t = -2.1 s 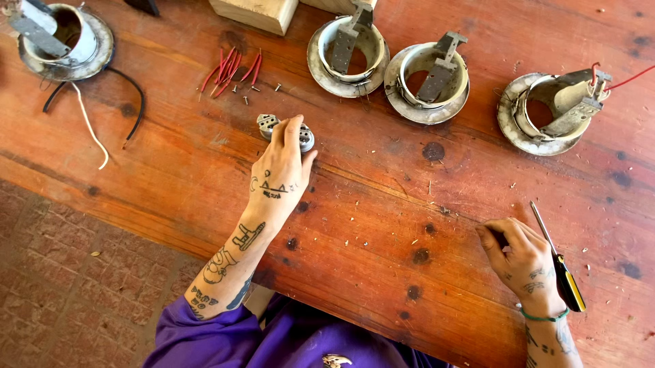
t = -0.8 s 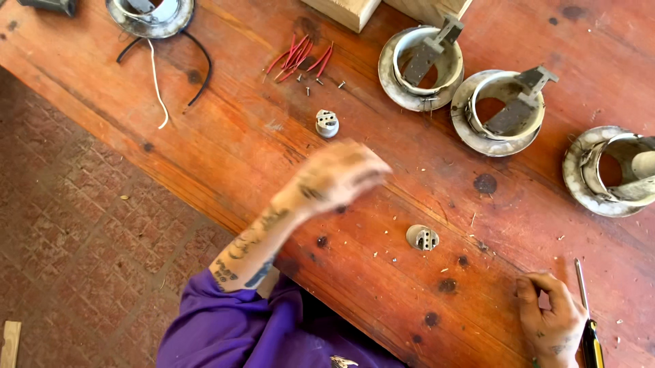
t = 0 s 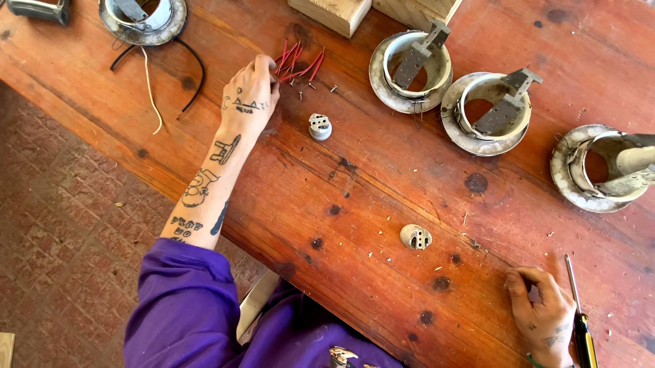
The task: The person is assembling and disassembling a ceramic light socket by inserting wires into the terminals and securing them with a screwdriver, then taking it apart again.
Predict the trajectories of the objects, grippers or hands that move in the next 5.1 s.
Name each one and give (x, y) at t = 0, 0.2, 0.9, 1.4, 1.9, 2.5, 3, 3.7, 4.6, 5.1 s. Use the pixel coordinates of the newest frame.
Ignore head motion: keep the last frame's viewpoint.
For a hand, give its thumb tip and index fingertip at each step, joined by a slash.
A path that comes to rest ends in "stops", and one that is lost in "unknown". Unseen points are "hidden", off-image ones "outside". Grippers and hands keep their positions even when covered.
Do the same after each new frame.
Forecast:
short red wire: hidden (275, 63) (257, 60) (519, 199) (584, 261) (590, 276) (582, 293) (593, 300) (609, 302) (589, 286)
short red wire: hidden (282, 61) (252, 55) (514, 190) (545, 254) (487, 265) hidden hidden (533, 288) (533, 288)
left hand: (274, 86)/(270, 69) (274, 87)/(262, 75) (251, 74)/(240, 72) (481, 213)/(470, 191) (539, 262)/(523, 252) (507, 260)/(508, 248) (576, 275)/(564, 272) (583, 285)/(569, 276) (578, 286)/(565, 282) (556, 272)/(547, 268)
right hand: (513, 273)/(516, 272) (513, 273)/(516, 274) (513, 271)/(514, 272) (515, 236)/(506, 214) (572, 268)/(560, 267) (597, 292)/(577, 281) (589, 294)/(590, 288) (611, 303)/(603, 305) (609, 305)/(607, 299) (620, 303)/(610, 290)

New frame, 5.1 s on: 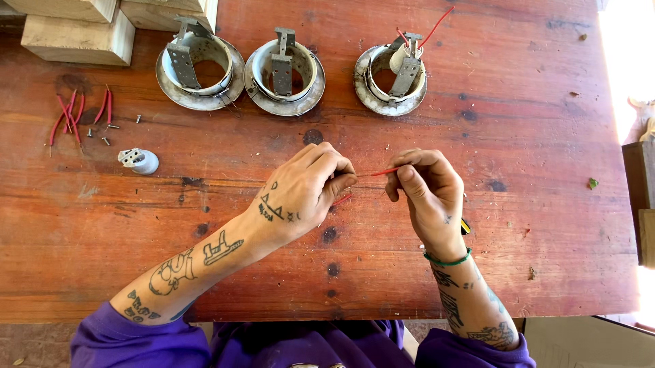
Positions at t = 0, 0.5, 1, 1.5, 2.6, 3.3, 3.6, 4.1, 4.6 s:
grey ceramic light socket: hidden hidden hidden hidden hidden hidden hidden (285, 208) (299, 191)
short red wire: (383, 172) (375, 187) (372, 196) (372, 193) (375, 200) (353, 196) (357, 190) (389, 177) (386, 179)
left hand: (354, 175)/(350, 176) (354, 178)/(358, 188) (367, 200)/(364, 203) (360, 187)/(358, 192) (372, 204)/(376, 189) (354, 202)/(361, 175) (352, 209)/(348, 157) (291, 231)/(293, 190) (307, 211)/(305, 182)
right hand: (407, 172)/(402, 166) (386, 187)/(379, 182) (380, 195)/(380, 195) (381, 190)/(379, 190) (386, 204)/(383, 183) (361, 193)/(363, 186) (367, 188)/(364, 184) (399, 170)/(394, 172) (397, 166)/(391, 164)

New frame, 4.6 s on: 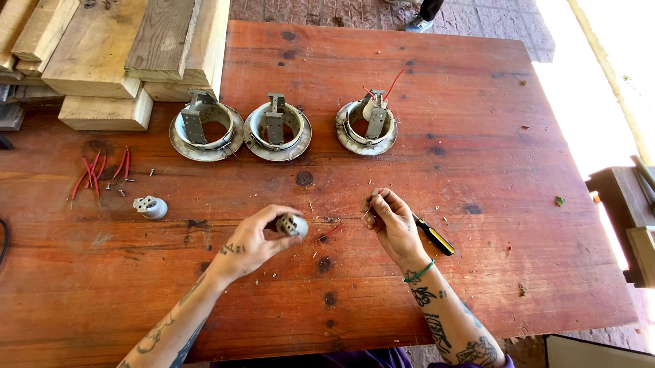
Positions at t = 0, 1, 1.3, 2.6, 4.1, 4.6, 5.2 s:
grey ceramic light socket: (293, 225) (302, 223) (302, 228) (317, 190) (322, 201) (278, 202) (282, 225)
black and yellow screwdriver: (422, 223) (422, 223) (422, 223) (422, 223) (422, 223) (418, 222) (346, 264)
short red wire: (369, 210) (368, 201) (363, 203) (361, 203) (339, 190) (275, 186) (285, 214)
left hand: (301, 242)/(298, 216) (313, 235)/(309, 209) (313, 236)/(312, 212) (331, 202)/(326, 169) (341, 217)/(331, 183) (292, 212)/(284, 197) (299, 229)/(294, 220)
right hand: (378, 198)/(373, 197) (364, 207)/(356, 207) (368, 206)/(356, 207) (345, 202)/(344, 192) (333, 194)/(331, 184) (417, 248)/(424, 218) (353, 279)/(353, 258)

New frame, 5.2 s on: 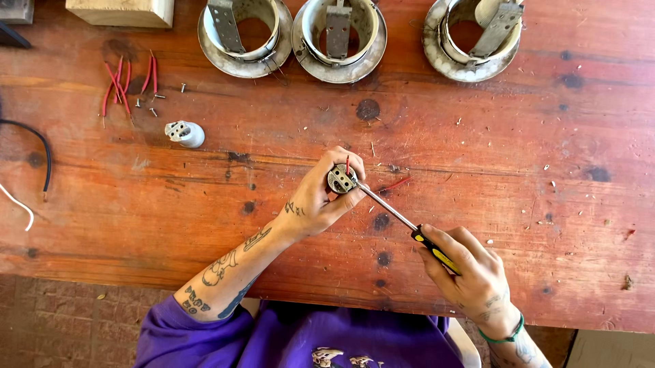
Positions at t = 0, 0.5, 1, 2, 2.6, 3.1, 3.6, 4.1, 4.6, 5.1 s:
grey ceramic light socket: (342, 179) (343, 181) (342, 182) (352, 192) (353, 194) (354, 193) (346, 188) (348, 186) (348, 187) (343, 187)
short red wire: (347, 165) (348, 170) (345, 174) (355, 188) (354, 192) (356, 190) (342, 184) (344, 180) (345, 178) (340, 179)
right hand: (421, 249)/(428, 227) (430, 246)/(427, 230) (422, 243)/(425, 221) (423, 245)/(424, 238) (417, 239)/(424, 218) (418, 243)/(432, 227) (425, 242)/(419, 249) (426, 240)/(424, 228) (433, 245)/(420, 227) (455, 235)/(408, 222)

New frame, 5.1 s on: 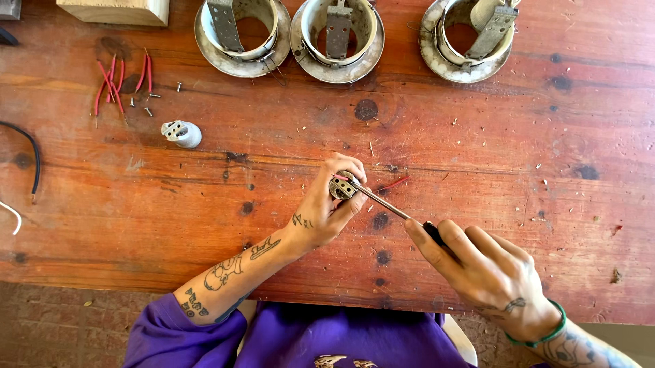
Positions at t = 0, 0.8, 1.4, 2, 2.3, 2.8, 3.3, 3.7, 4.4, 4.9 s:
grey ceramic light socket: (344, 186) (345, 192) (348, 190) (347, 201) (346, 195) (349, 191) (347, 195) (346, 200) (348, 192) (345, 200)
black and yellow screwdriver: (420, 225) (422, 241) (422, 227) (406, 257) (416, 251) (419, 228) (412, 232) (417, 263) (425, 228) (416, 247)
short red wire: (341, 178) (341, 185) (345, 183) (349, 199) (343, 188) (349, 183) (347, 192) (346, 199) stops
left hand: (364, 192)/(361, 177) (371, 202)/(364, 184) (370, 200)/(367, 183) (368, 206)/(369, 194) (371, 204)/(366, 189) (372, 201)/(369, 184) (361, 198)/(366, 184) (370, 205)/(368, 192) (371, 200)/(369, 182) (363, 201)/(365, 188)
right hand: (456, 232)/(409, 220) (424, 257)/(418, 227) (446, 237)/(409, 221) (419, 252)/(387, 233) (426, 257)/(401, 230) (427, 236)/(410, 219) (408, 250)/(400, 215) (427, 250)/(387, 246) (453, 228)/(411, 219) (416, 247)/(394, 224)

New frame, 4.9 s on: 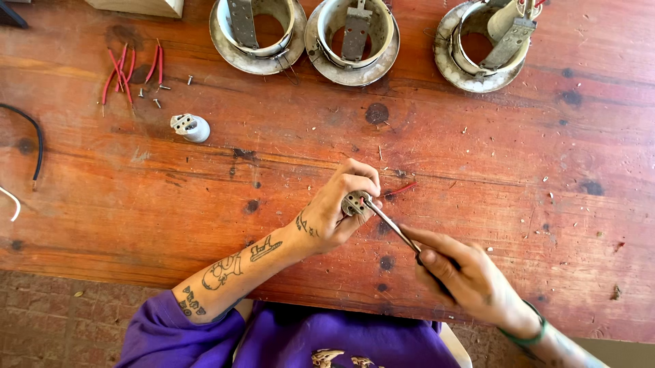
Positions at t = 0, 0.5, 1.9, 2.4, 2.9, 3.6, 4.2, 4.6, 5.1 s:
grey ceramic light socket: (355, 203) (358, 201) (358, 197) (367, 170) (368, 186) (372, 185) (374, 190) stops
black and yellow screwdriver: (420, 254) (425, 250) (435, 248) (474, 173) stops
short red wire: (360, 200) (360, 194) (359, 190) (367, 158) (367, 188) (373, 186) (377, 195) stops
short red wire: (403, 188) (403, 188) (403, 188) (403, 188) (404, 198) (419, 189) (414, 207) (413, 207) (408, 206)
left hand: (374, 205)/(376, 193) (380, 210)/(380, 193) (382, 217)/(380, 189) (375, 185)/(379, 153) (383, 197)/(377, 169) (386, 196)/(378, 167) (387, 198)/(383, 171) (389, 197)/(386, 171) (394, 204)/(387, 173)
right hand: (422, 254)/(400, 230) (428, 264)/(417, 228) (449, 257)/(424, 229) (429, 194)/(427, 186) (417, 200)/(416, 194) (430, 212)/(418, 206) (414, 215)/(406, 205) (413, 214)/(405, 206) (397, 208)/(394, 201)

